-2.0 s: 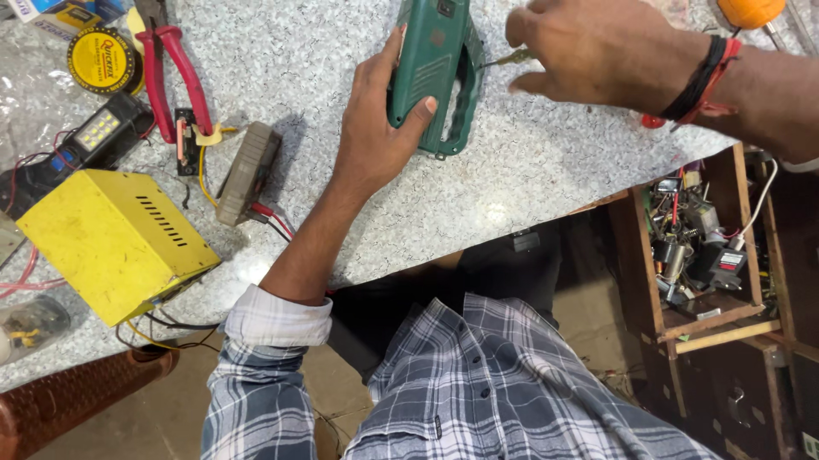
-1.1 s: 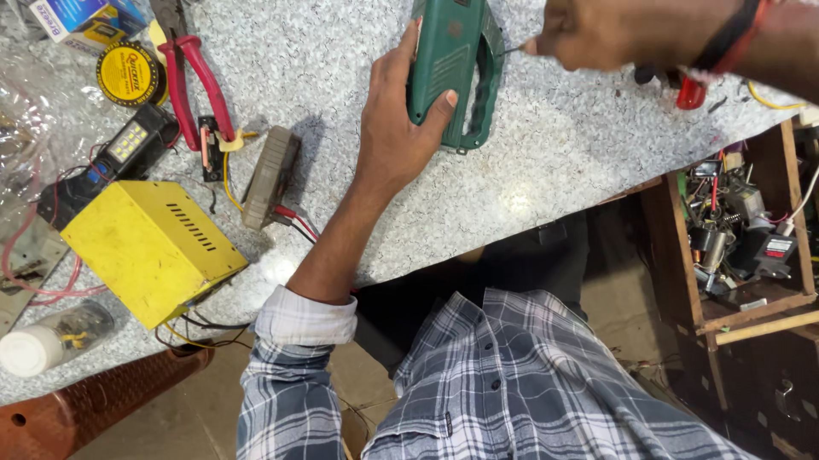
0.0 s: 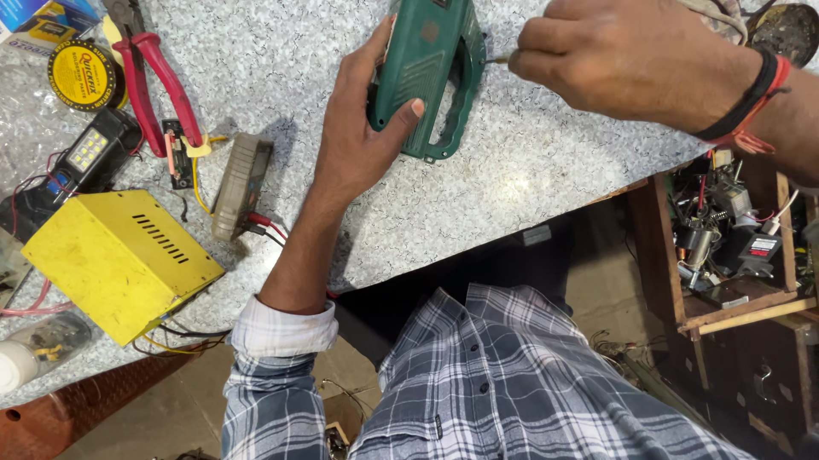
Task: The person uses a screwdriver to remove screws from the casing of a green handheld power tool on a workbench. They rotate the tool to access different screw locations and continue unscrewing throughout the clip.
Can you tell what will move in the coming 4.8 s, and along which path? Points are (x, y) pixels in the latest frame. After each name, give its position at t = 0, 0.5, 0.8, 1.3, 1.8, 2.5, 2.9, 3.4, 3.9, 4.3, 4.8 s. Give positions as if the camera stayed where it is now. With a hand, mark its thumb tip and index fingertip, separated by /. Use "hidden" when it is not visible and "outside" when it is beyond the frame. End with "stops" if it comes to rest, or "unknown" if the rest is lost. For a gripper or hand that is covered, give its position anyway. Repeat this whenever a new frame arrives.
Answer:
green plastic handheld device: (427, 66) (429, 63) (428, 59) (428, 59) (430, 61) (430, 62) (432, 61) (427, 53) stops
screwdriver with translucent handle: (507, 59) (505, 54) (517, 52) (515, 48) (502, 51) (495, 52) (492, 56) (494, 49) (496, 41) (492, 50) (494, 48)
left hand: (423, 108)/(385, 33) (422, 104)/(388, 23) (422, 102)/(385, 26) (425, 100)/(389, 20) (424, 102)/(388, 21) (426, 104)/(390, 22) (422, 104)/(389, 24) (420, 94)/(386, 12) stops
right hand: (539, 72)/(524, 52) (526, 67)/(538, 42) (531, 68)/(539, 32) (519, 64)/(527, 31) (519, 50)/(530, 43) (512, 54)/(518, 39) (550, 43)/(529, 24) (544, 42)/(533, 21) (531, 42)/(518, 13) (514, 60)/(540, 30) (517, 42)/(534, 29)

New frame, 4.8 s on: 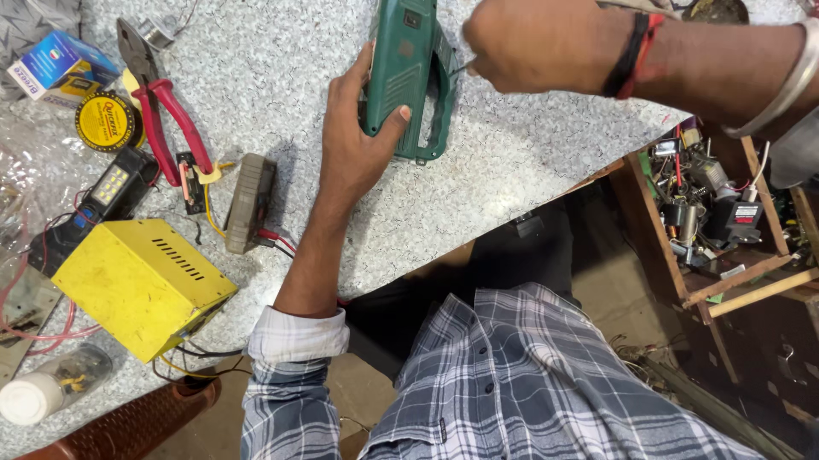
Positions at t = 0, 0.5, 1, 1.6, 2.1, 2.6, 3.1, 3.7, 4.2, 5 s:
screwdriver with translucent handle: (468, 66) (482, 59) (497, 51) (521, 49) (509, 52) (495, 55) (498, 49) (473, 55) (472, 59) (490, 60)
left hand: (403, 114)/(365, 48) (401, 114)/(364, 45) (400, 112)/(365, 47) (401, 115)/(364, 46) (398, 118)/(361, 50) (403, 117)/(363, 51) (403, 115)/(365, 48) (391, 117)/(355, 52) (384, 112)/(352, 44) (403, 118)/(368, 50)
right hand: (488, 59)/(501, 46) (494, 64)/(479, 49) (487, 66)/(489, 36) (506, 60)/outside (492, 63)/outside (486, 67)/(480, 30) (479, 70)/(486, 7) (455, 71)/outside (482, 62)/(483, 44) (496, 60)/(502, 43)

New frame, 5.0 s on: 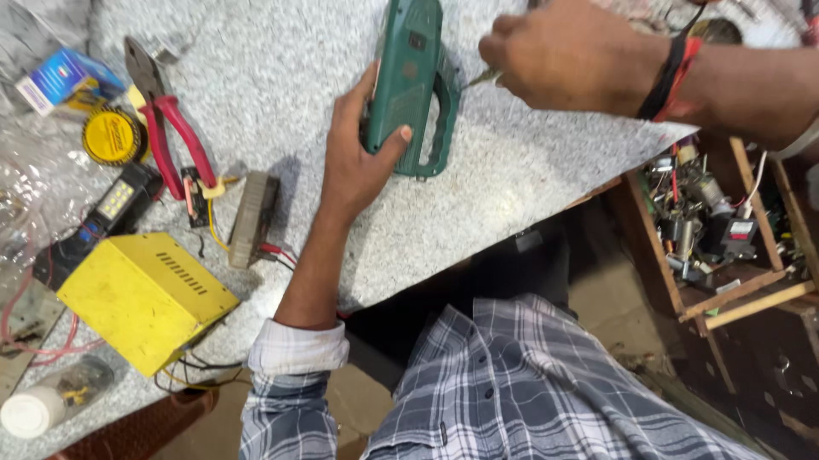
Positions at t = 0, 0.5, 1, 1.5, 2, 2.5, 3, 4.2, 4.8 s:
green plastic handheld device: (411, 93) (415, 92) (415, 90) (416, 92) (416, 91) (411, 101) (386, 103) (390, 97) (389, 95)
screwdriver with translucent handle: (490, 75) (481, 82) (472, 88) (470, 92) (473, 87) (514, 111) (511, 94) (475, 109) (470, 107)
left hand: (404, 131)/(370, 65) (408, 135)/(376, 68) (411, 133)/(377, 67) (413, 134)/(378, 69) (410, 134)/(376, 68) (408, 125)/(371, 67) (379, 95)/(351, 77) (383, 96)/(342, 66) (383, 94)/(342, 62)
right hand: (495, 76)/(502, 59) (498, 89)/(484, 76) (493, 87)/(498, 71) (492, 89)/(494, 71) (486, 88)/(503, 73) (509, 121)/(516, 104) (491, 111)/(514, 71) (464, 118)/(489, 62) (445, 121)/(456, 65)

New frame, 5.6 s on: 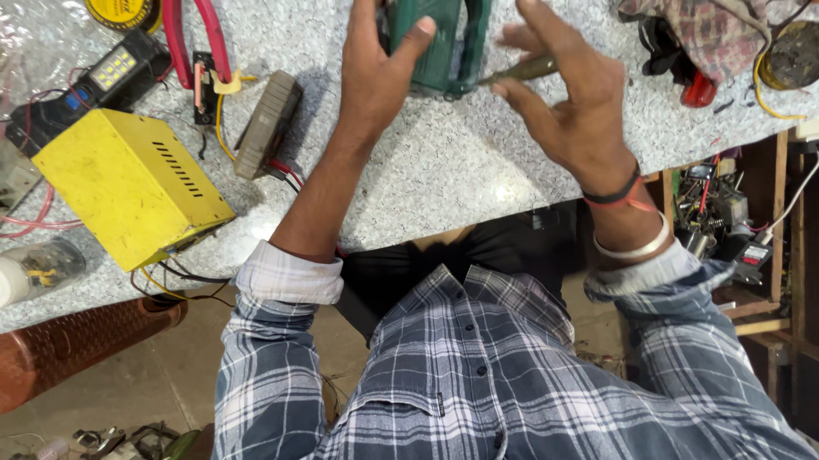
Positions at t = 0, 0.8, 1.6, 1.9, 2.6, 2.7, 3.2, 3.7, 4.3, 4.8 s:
screwdriver with translucent handle: (525, 69) (530, 65) (533, 68) (531, 68) (534, 78) (529, 76) (525, 79) (529, 70) (531, 67) (510, 112)
left hand: (426, 24)/outside (424, 20)/outside (423, 24)/outside (424, 27)/outside (423, 29)/outside (422, 28)/outside (423, 27)/outside (418, 26)/outside (422, 30)/outside (447, 62)/(405, 16)
right hand: (491, 75)/outside (491, 74)/(543, 0) (494, 75)/outside (499, 80)/outside (492, 86)/(544, 6) (494, 91)/(542, 11) (487, 92)/(535, 7) (491, 81)/(536, 3) (489, 84)/(517, 31) (532, 117)/(528, 96)

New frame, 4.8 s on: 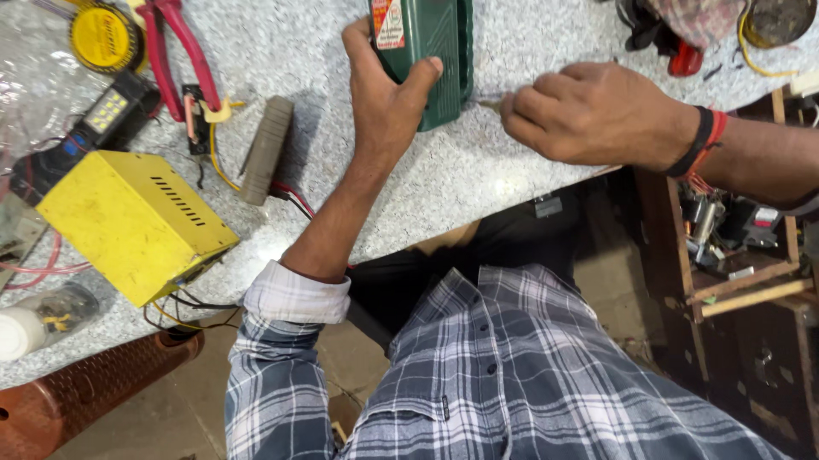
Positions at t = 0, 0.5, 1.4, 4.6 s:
screwdriver with translucent handle: (499, 105) (503, 89) (494, 97) (491, 72)
left hand: (430, 64)/(384, 24) (446, 73)/(411, 5) (444, 90)/(421, 27) (392, 14)/(397, 4)
right hand: (521, 107)/(515, 86) (516, 97)/(514, 77) (508, 112)/(524, 93) (457, 84)/(464, 83)

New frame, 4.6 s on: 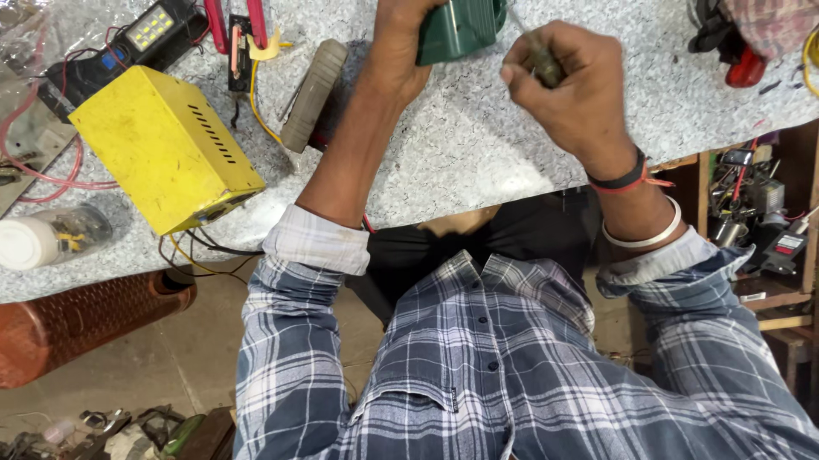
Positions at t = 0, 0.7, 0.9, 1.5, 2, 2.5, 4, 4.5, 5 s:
green plastic handheld device: (461, 23) (461, 28) (460, 33) (467, 14) (462, 9) (466, 6) (466, 13) (471, 14) (468, 20)
screwdriver with translucent handle: (540, 57) (519, 22) (507, 26) (585, 3) (552, 31) outside outside outside outside
left hand: outside (469, 2)/outside outside outside outside outside outside outside outside
right hand: (503, 66)/(510, 65) (506, 32)/(519, 23) (497, 32)/(509, 23) (589, 18)/outside (540, 34)/(543, 31) outside outside (513, 4)/outside (503, 7)/outside

